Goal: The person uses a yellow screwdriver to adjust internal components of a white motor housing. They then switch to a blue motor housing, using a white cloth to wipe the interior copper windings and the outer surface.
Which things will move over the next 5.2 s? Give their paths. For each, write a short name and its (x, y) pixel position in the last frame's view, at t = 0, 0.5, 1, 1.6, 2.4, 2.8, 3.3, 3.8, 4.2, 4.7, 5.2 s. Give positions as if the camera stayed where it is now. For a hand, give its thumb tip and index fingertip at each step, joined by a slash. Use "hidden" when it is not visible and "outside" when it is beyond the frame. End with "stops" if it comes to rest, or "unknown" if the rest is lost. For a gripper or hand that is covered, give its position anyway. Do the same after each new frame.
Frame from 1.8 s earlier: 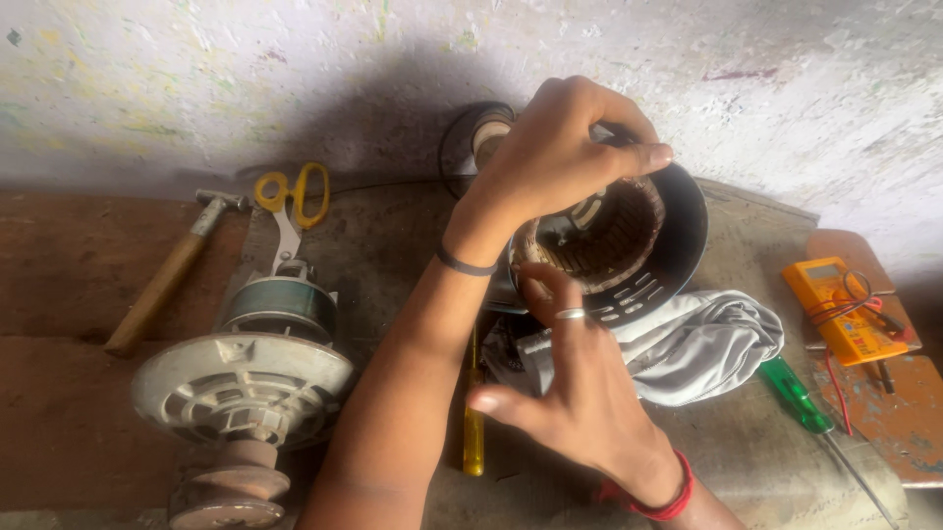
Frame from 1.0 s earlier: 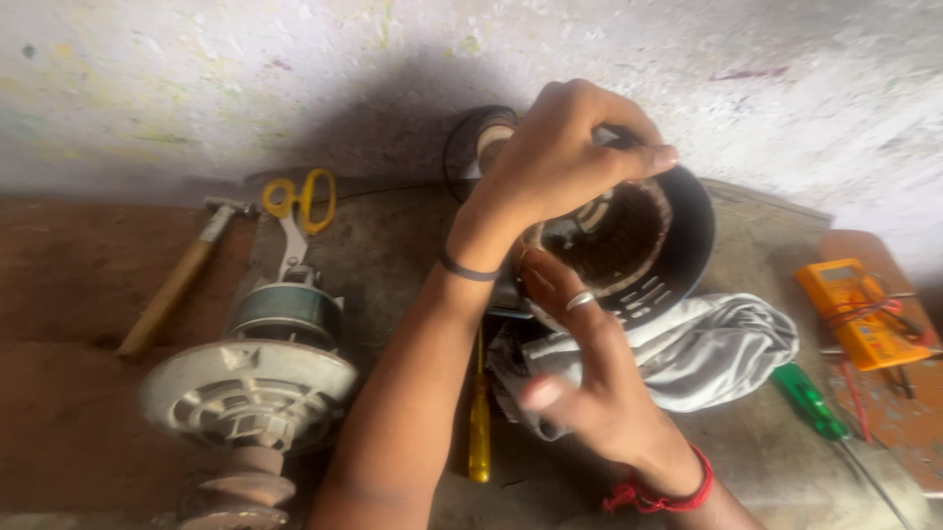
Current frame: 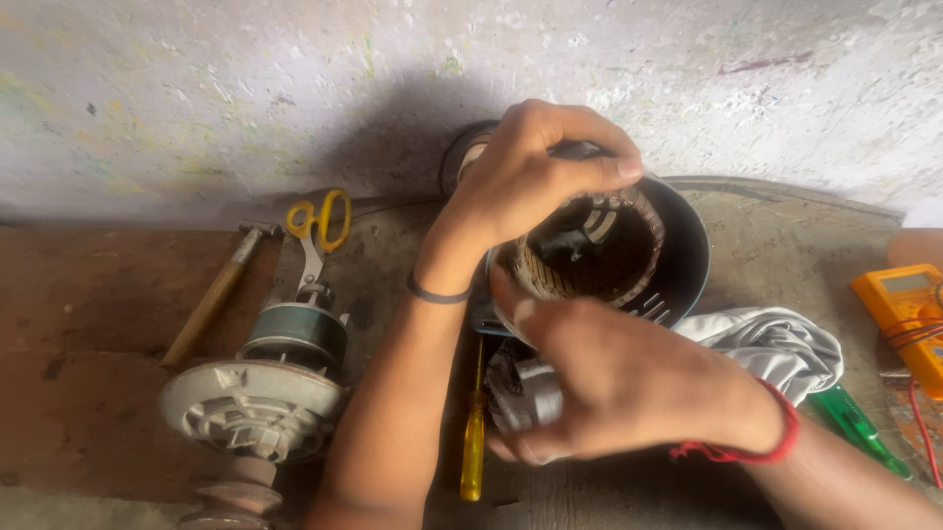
blue motor housing with copper windings: (598, 247) (600, 258) (604, 261) (605, 259) (598, 256) (589, 258) (590, 254) (594, 265) (592, 269) (591, 260) (589, 269)
left hand: (625, 179)/(629, 172) (620, 172)/(630, 166) (619, 171)/(636, 168) (618, 174)/(633, 167) (609, 165)/(623, 160) (605, 167)/(617, 160) (603, 164)/(615, 158) (607, 176)/(618, 167) stops
right hand: (511, 450)/(509, 309) (541, 426)/(522, 332) (533, 395)/(507, 282) (561, 383)/(495, 305) (453, 416)/(507, 253) (463, 414)/(494, 255) (468, 421)/(480, 277) (481, 432)/(481, 316) (480, 430)/(475, 317) (488, 413)/(489, 311) (482, 409)/(516, 356)

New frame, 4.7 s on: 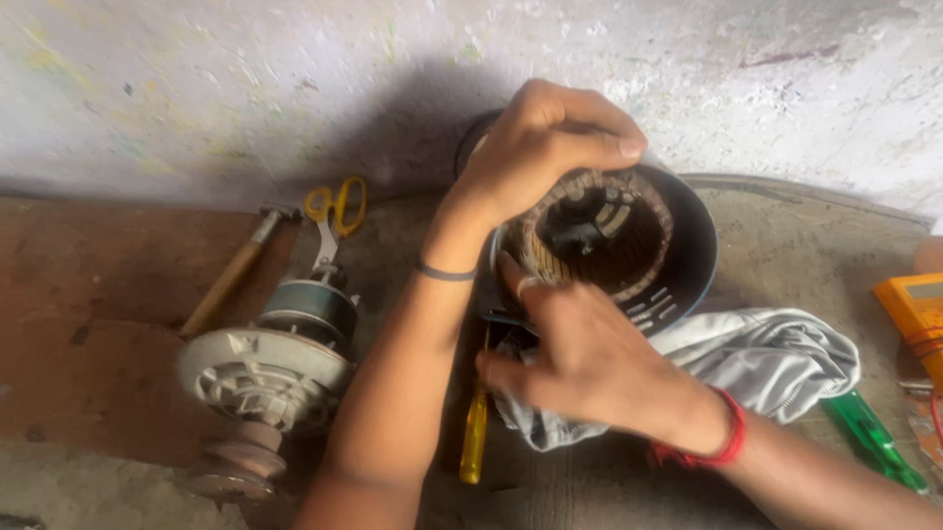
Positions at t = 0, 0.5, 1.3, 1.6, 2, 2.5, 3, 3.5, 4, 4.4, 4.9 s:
blue motor housing with copper windings: (604, 244) (602, 253) (605, 240) (607, 242) (598, 239) (591, 237) (591, 240) (579, 239) (584, 234) (593, 233) (592, 235)
white cloth: (693, 368) (693, 368) (693, 368) (693, 368) (693, 368) (693, 368) (693, 368) (693, 368) (693, 368) (683, 384) (551, 374)
left hand: (628, 162)/(638, 161) (625, 162)/(636, 159) (628, 152)/(640, 148) (628, 153)/(639, 151) (625, 151)/(635, 153) (619, 157)/(628, 157) (619, 158)/(628, 155) (608, 154)/(621, 149) (618, 145)/(626, 147) (625, 137)/(636, 138) (629, 143)/(640, 148)
right hand: (497, 388)/(503, 292) (492, 385)/(528, 337) (498, 402)/(525, 328) (513, 384)/(547, 352) (530, 487)/(526, 456) (566, 495)/(553, 463) (574, 481)/(554, 448) (619, 457)/(591, 425) (883, 308)/(882, 248) (851, 416)/(866, 376) (563, 344)/(580, 304)

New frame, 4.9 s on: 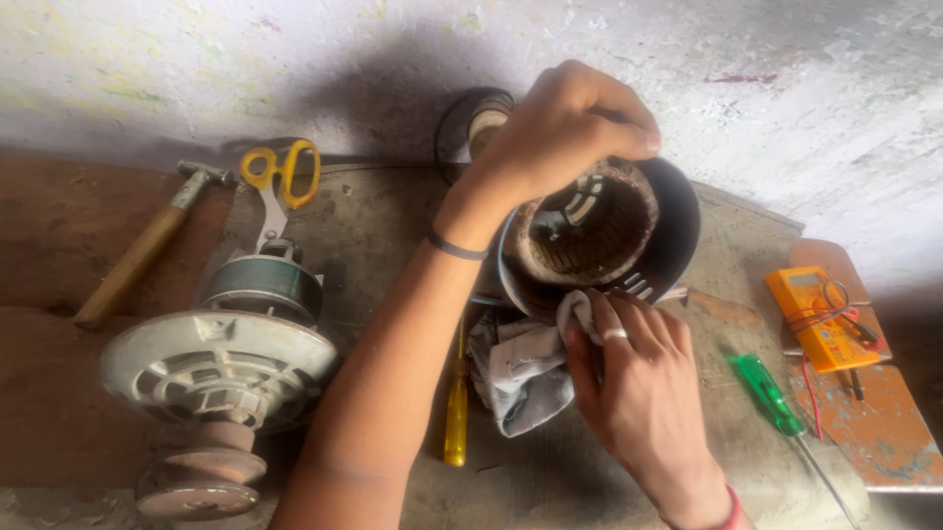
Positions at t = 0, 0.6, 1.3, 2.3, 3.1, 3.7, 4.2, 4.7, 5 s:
white cloth: (545, 361) (528, 377) (581, 365) (616, 418) (583, 423) (570, 415) (578, 420) (592, 405) (567, 401)
right hand: (573, 332)/(590, 293) (558, 313)/(551, 294) (632, 440)/(654, 387) (692, 421)/(698, 367) (605, 369)/(582, 340) (547, 354)/(556, 352) (596, 372)/(591, 363) (639, 372)/(641, 373) (552, 347)/(551, 347)

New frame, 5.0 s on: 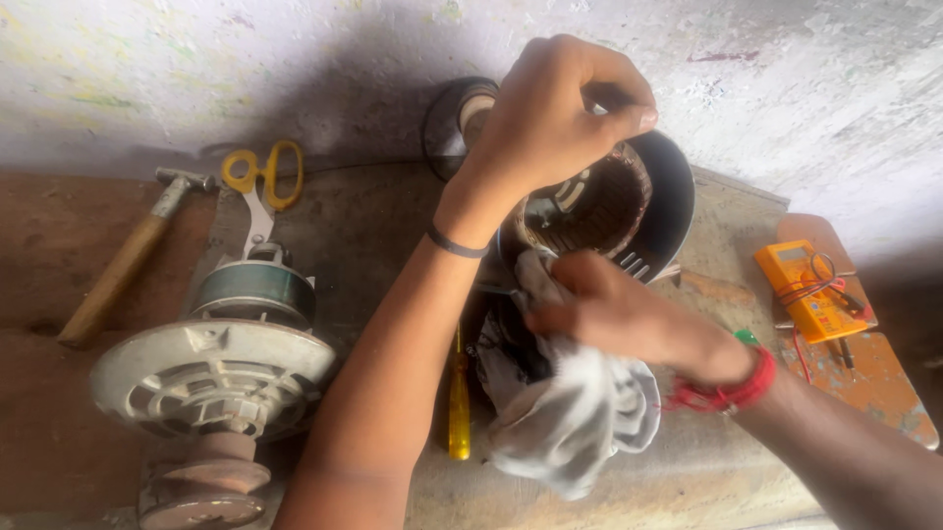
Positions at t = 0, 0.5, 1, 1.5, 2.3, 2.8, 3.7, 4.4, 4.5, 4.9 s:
blue motor housing with copper windings: (595, 206) (600, 212) (596, 210) (598, 211) (607, 210) (610, 208) (615, 209) (601, 207) stops
white cloth: (567, 386) (576, 373) (587, 395) (591, 387) (581, 401) (621, 382) (653, 392) (633, 388) stops
wooden-handled brush: (698, 283) (698, 283) (698, 283) (698, 283) (698, 283) (698, 283) (698, 283) (702, 278) (708, 275) (664, 311)
left hand: (647, 113)/(648, 113) (652, 115)/(653, 113) (650, 117)/(650, 118) (649, 116)/(650, 116) (664, 110)/(665, 111) (663, 108)/(665, 107) (665, 111)/(667, 106) (654, 110)/(651, 109) (652, 108)/(650, 108) (645, 105)/(644, 104)
right hand: (550, 333)/(549, 333) (531, 294)/(530, 300) (608, 350)/(596, 341) (636, 374)/(651, 355) (551, 358)/(554, 326) (707, 325)/(725, 278) (763, 352)/(767, 330) (728, 298)/(756, 265) (749, 298)/(757, 277) (682, 320)/(693, 293)

